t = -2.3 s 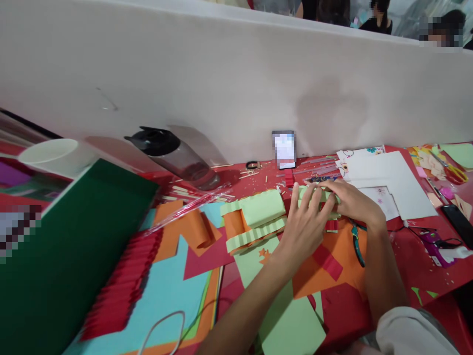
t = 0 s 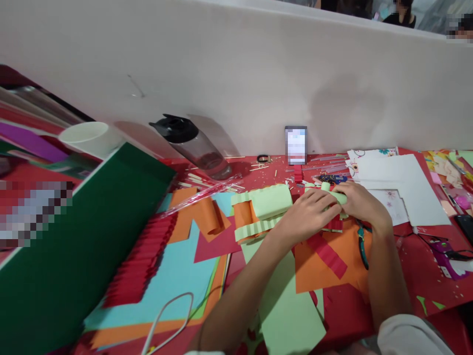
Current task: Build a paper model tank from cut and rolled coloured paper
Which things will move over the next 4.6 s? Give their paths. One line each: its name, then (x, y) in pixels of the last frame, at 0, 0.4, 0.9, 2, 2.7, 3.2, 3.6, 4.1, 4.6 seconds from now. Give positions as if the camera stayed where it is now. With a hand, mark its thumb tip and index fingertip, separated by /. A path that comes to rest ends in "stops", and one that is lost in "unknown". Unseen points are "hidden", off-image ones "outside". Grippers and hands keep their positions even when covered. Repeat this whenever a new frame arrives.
left hand: (332, 210)/(335, 210) (333, 211)/(336, 211) (332, 211)/(338, 210) (333, 219)/(334, 222) (325, 228)/(332, 220) (333, 235)/(342, 213) (339, 232)/(343, 209) (330, 229)/(339, 209) (332, 229)/(346, 208)
right hand: (340, 201)/(331, 201) (339, 203)/(334, 203) (339, 202)/(331, 201) (339, 210)/(333, 198) (328, 206)/(325, 195) (341, 205)/(332, 196) (348, 206)/(332, 195) (341, 191)/(333, 192) (340, 192)/(333, 195)

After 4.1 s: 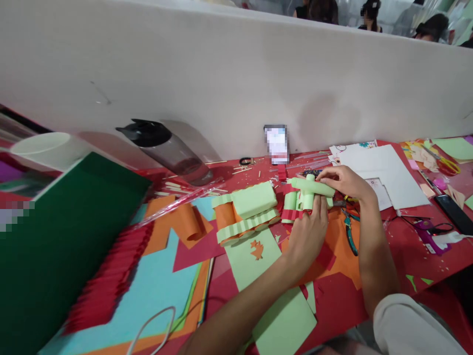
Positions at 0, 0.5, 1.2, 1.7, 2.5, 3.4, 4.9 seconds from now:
green paper tank with red tracks: (305, 198) (306, 199) (307, 199) (309, 200) (316, 205) (311, 206) (311, 208)
red pleated paper track strip: (282, 173) (282, 173) (282, 173) (282, 173) (282, 173) (305, 189) (320, 185)
left hand: (314, 220)/(323, 200) (317, 220)/(330, 198) (323, 218)/(326, 205) (333, 226)/(334, 214) (298, 214)/(325, 193) (297, 188)/(309, 181) (309, 184)/(327, 181)
right hand: (321, 180)/(315, 183) (321, 183)/(316, 187) (319, 175)/(322, 187) (322, 186)/(322, 185) (324, 180)/(318, 183) (320, 186)/(312, 183) (330, 188)/(321, 187)

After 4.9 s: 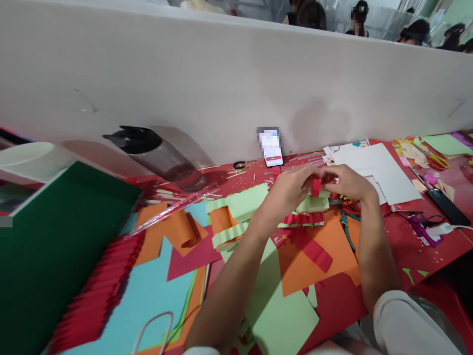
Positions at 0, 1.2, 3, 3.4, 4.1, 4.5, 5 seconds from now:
green paper tank with red tracks: (307, 207) (303, 203) (301, 207) (302, 209) (297, 207) stops
red pleated paper track strip: (316, 185) (327, 188) (315, 181) (321, 184) (315, 180) (316, 181) (319, 181)
left hand: (303, 183)/(321, 180) (287, 194)/(291, 174) unknown
right hand: (325, 187)/(316, 186) (323, 189)/(326, 188) (317, 186)/(316, 186) (318, 185)/(313, 186) (306, 179)/(306, 179) (310, 182)/(309, 184) (315, 182)/(313, 183)

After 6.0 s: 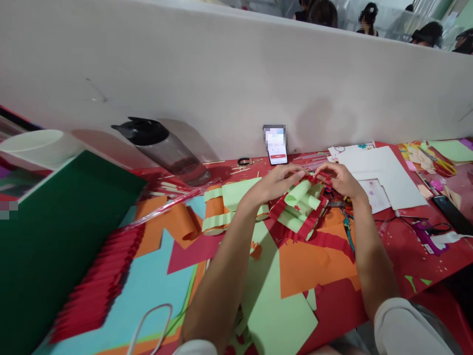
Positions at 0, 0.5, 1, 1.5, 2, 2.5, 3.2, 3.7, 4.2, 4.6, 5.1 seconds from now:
red and yellow handled scissors: (344, 204) (344, 204) (344, 204) (344, 204) (344, 204) (347, 206) (356, 203) (375, 183) (350, 179) (346, 177) (347, 176)
red pleated paper track strip: (321, 177) (319, 176) (319, 176) (317, 177) (308, 172) (309, 172) (311, 174) (313, 175) (315, 174) stops
left hand: (307, 172)/(308, 179) (308, 175)/(310, 176) (307, 176)/(311, 179) (312, 178)/(308, 181) (309, 174)/(304, 181) (312, 173)/(306, 180) (315, 174)/(304, 182) (317, 173)/(303, 181) (313, 173)/(309, 180) (316, 170)/(308, 178) (317, 170)/(311, 175)
right hand: (315, 177)/(314, 177) (311, 174)/(311, 173) (312, 176)/(314, 173) (310, 178)/(313, 173) (316, 176)/(316, 171) (351, 215)/(338, 205) (365, 204)/(350, 197) (376, 192)/(365, 178) (351, 189)/(340, 177) (348, 188)/(337, 175) (348, 187)/(337, 174)

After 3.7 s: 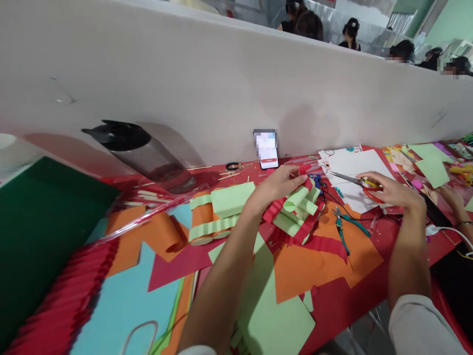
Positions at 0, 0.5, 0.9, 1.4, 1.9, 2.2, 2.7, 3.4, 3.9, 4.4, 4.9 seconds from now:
red and yellow handled scissors: (364, 183) (341, 180) (337, 178) (337, 177) (338, 178) (338, 177) (336, 177) (333, 178) stops
red pleated paper track strip: (305, 177) (307, 177) (308, 174) (308, 174) (309, 172) (309, 171) (310, 169) (308, 170) (311, 169) (310, 172) (309, 167)
left hand: (309, 176)/(296, 184) (306, 176)/(302, 182) (309, 173)/(301, 181) (310, 173)/(304, 178) stops
right hand: (364, 193)/(354, 179) (342, 191)/(331, 179) (339, 190)/(328, 177) (338, 189)/(328, 177) (340, 185)/(328, 177) (341, 183)/(328, 177) (338, 186)/(328, 178) (336, 189)/(327, 181) (333, 190)/(325, 182) (333, 195)/(323, 183) (335, 192)/(327, 184)

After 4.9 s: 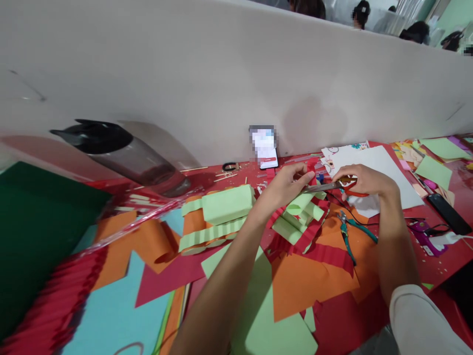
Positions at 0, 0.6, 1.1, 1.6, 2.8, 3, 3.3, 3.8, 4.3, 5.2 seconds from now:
red and yellow handled scissors: (338, 184) (358, 201) (358, 205) stops
red pleated paper track strip: (311, 168) (303, 167) (298, 172) (270, 179) (308, 180) (308, 180) (310, 182) (310, 186) stops
left hand: (317, 172)/(307, 184) (307, 169)/(306, 172) (302, 167)/(299, 171) (253, 178)/(255, 179) (306, 182)/(306, 178) (308, 182)/(307, 177) (309, 184)/(313, 181) (308, 187)/(313, 185) stops
right hand: (341, 195)/(331, 186) (363, 202)/(357, 198) (322, 206)/(317, 207) (322, 195)/(320, 201) (315, 190)/(314, 183) (314, 189)/(315, 180) (312, 190)/(315, 179) (314, 191)/(315, 183) (316, 191)/(316, 190) (313, 188)/(311, 179)

